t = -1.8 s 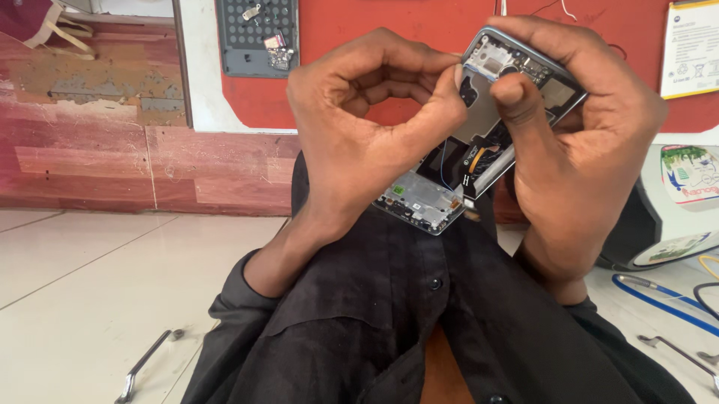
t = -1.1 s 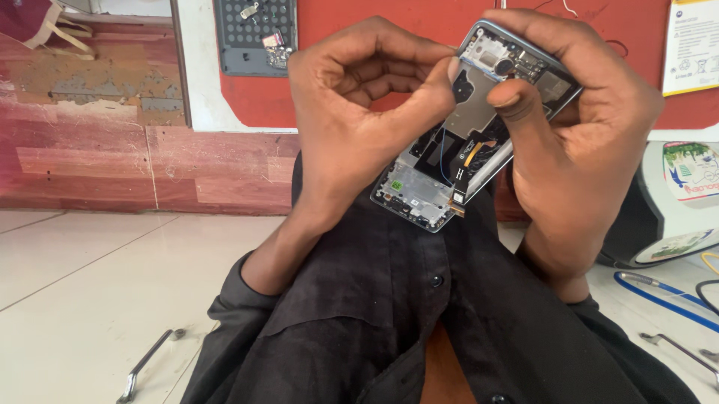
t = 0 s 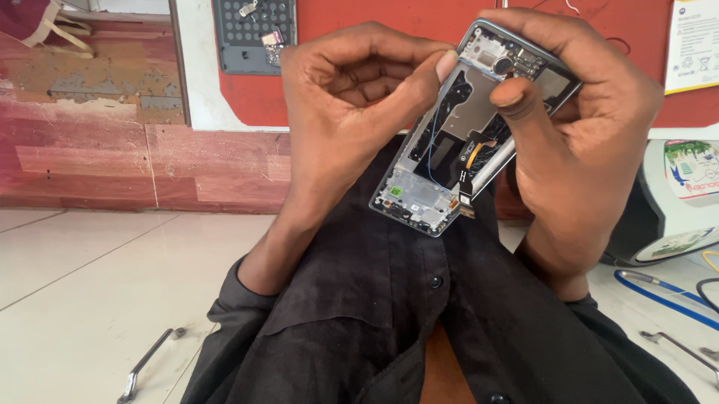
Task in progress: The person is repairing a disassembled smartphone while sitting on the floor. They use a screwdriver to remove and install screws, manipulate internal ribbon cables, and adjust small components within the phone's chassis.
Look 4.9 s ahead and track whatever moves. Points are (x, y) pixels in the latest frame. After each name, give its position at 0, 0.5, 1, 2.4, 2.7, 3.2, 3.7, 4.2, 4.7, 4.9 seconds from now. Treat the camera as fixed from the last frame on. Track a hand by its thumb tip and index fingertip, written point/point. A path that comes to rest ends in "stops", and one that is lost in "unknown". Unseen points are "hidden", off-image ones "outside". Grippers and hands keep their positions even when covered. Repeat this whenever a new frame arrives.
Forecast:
open smartphone chassis: (474, 127) (471, 126) (471, 124) (460, 109) (465, 118) (467, 114) (472, 115) (481, 117) (485, 108) (491, 108)
left hand: (441, 67)/(438, 63) (447, 71)/(440, 63) (434, 62)/(436, 59) (437, 47)/(421, 29) (428, 72)/(418, 28) (438, 70)/(431, 26) (439, 84)/(435, 29) (445, 73)/(442, 28) (447, 86)/(441, 24) (438, 86)/(438, 32)
right hand: (490, 95)/(500, 35) (484, 100)/(493, 34) (484, 97)/(495, 32) (473, 90)/outside (483, 75)/outside (483, 73)/(527, 8) (498, 81)/(547, 9) (534, 56)/(534, 26) (539, 51)/(540, 24) (557, 62)/(557, 32)

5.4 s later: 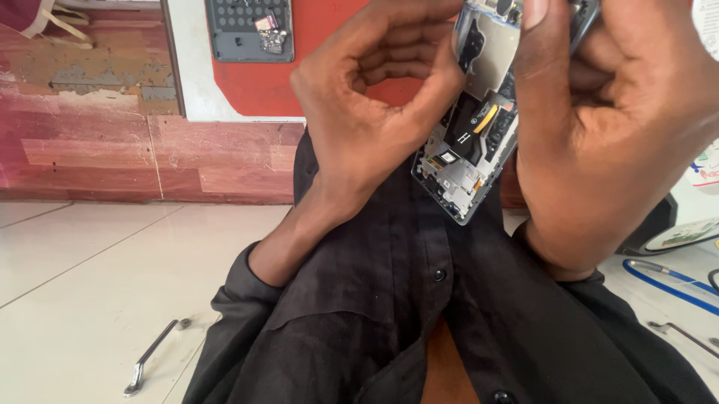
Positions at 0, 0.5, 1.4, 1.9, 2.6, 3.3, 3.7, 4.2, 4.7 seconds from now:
open smartphone chassis: (486, 92) (483, 88) (490, 85) (487, 83) (524, 69) (515, 62) (550, 57) (570, 64) (570, 66)
left hand: (450, 48)/(444, 8) (452, 51)/outside (456, 49)/(448, 4) (455, 67)/(447, 2) (446, 115)/(461, 51) (457, 108)/(463, 57) (474, 128)/(472, 39) (479, 146)/(487, 126) (438, 147)/(448, 131)
right hand: (542, 42)/(533, 25) (531, 32)/outside (552, 31)/(542, 15) (543, 35)/(529, 15) (605, 36)/(590, 71) (593, 30)/(587, 59) (660, 52)/(660, 6) (665, 48)/(665, 11) (668, 41)/(667, 12)

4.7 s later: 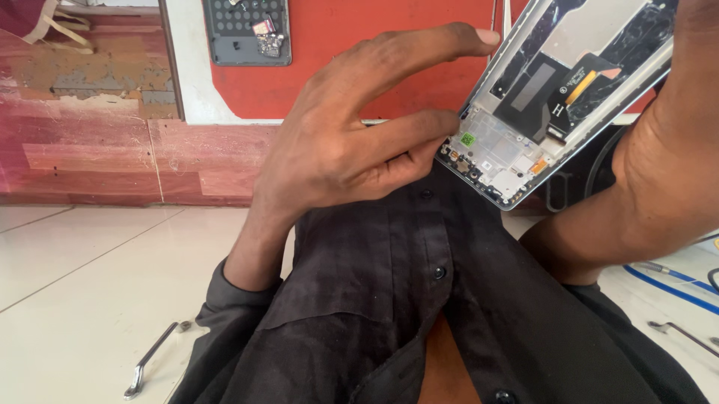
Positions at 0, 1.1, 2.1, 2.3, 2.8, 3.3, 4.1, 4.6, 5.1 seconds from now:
open smartphone chassis: (567, 63) (538, 60) (518, 67) (522, 65) (527, 68) (539, 58) (530, 69) (548, 51) (528, 78)
left hand: (435, 145)/(445, 129) (486, 43)/(474, 29) (488, 13)/outside (479, 30)/outside (456, 74)/(466, 18) (452, 110)/(470, 34) (502, 9)/outside (472, 68)/(475, 2) (481, 97)/(476, 19)
right hand: (666, 37)/(665, 8) (619, 40)/(599, 61) (579, 16)/(562, 38) (584, 18)/(573, 21) (592, 45)/(589, 26) (614, 40)/(597, 31) (599, 12)/(591, 0) (631, 25)/(608, 41) (647, 26)/outside

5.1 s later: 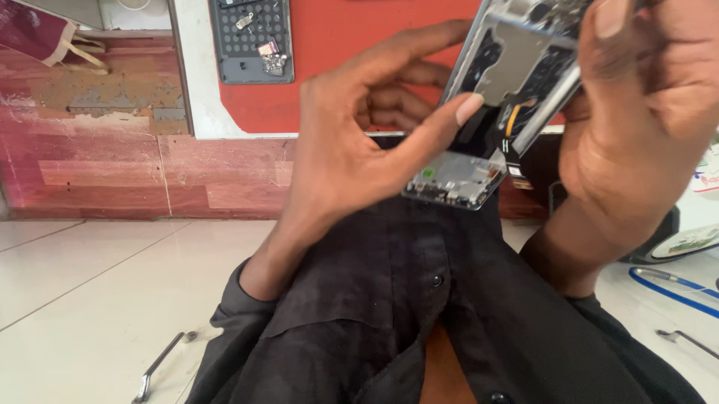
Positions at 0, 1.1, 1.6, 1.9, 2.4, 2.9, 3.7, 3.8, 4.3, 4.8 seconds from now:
open smartphone chassis: (506, 90) (448, 137) (347, 98) (376, 159) (297, 22) (138, 43) (233, 42) (233, 43) (209, 39) (212, 40)
left hand: (460, 108)/(452, 37) (437, 104)/(413, 79) (349, 42)/(352, 31) (393, 121)/(382, 114) (123, 76)/outside (50, 88)/(60, 4) (114, 65)/outside (115, 65)/outside (97, 66)/outside (123, 59)/outside
right hand: (615, 39)/(600, 8) (466, 62)/(478, 9) (484, 23)/outside (438, 105)/(419, 87) (436, 54)/(417, 22) (390, 43)/(388, 14) (335, 89)/(339, 64) (340, 88)/(345, 71) (332, 94)/(338, 77) (336, 98)/(350, 84)

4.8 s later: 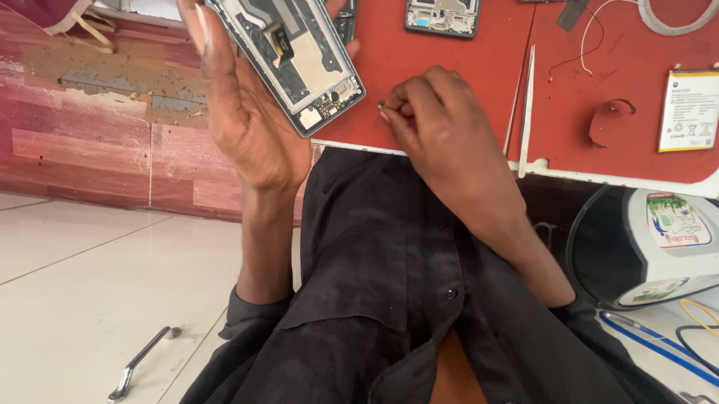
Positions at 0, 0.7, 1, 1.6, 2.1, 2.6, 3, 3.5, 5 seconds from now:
open smartphone chassis: (284, 39) (299, 41) (354, 53) (382, 67) (365, 49) (370, 60) (404, 74) (412, 79) (408, 80)
tiny dark phone component: (381, 103) (388, 107) (434, 96) (451, 92) (455, 98) (436, 122) (422, 140) (422, 149) hidden
left hand: (207, 42)/outside (265, 40)/outside (383, 94)/(316, 2) (440, 99)/(439, 95) (418, 88)/(440, 83) (426, 82)/(401, 28) (409, 93)/outside (396, 149)/outside (407, 137)/(353, 8)
right hand: (384, 112)/(400, 102) (396, 99)/(395, 93) (440, 82)/(446, 74) (455, 77)/(475, 68) (480, 87)/(466, 96) (486, 88)/(479, 83) (429, 143)/(431, 123) (431, 147)/(435, 124) (435, 140)/(463, 66)

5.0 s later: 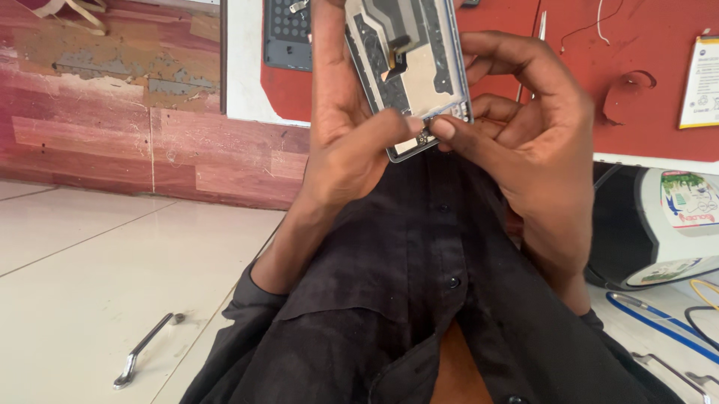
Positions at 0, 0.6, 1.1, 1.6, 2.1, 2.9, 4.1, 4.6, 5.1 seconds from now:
open smartphone chassis: (404, 58) (406, 57) (406, 62) (405, 55) (405, 54) (414, 63) (419, 73) (420, 74) (424, 76)
left hand: (405, 122)/outside (415, 123)/outside (404, 127)/outside (413, 121)/outside (421, 118)/outside (413, 136)/outside (419, 141)/(350, 2) (414, 151)/(347, 6) (420, 150)/(352, 8)
right hand: (435, 124)/(465, 41) (431, 120)/(460, 39) (440, 123)/(465, 41) (435, 120)/(464, 33) (441, 121)/(464, 37) (435, 125)/(469, 40) (439, 130)/(480, 37) (441, 135)/(485, 41) (440, 135)/(481, 56)

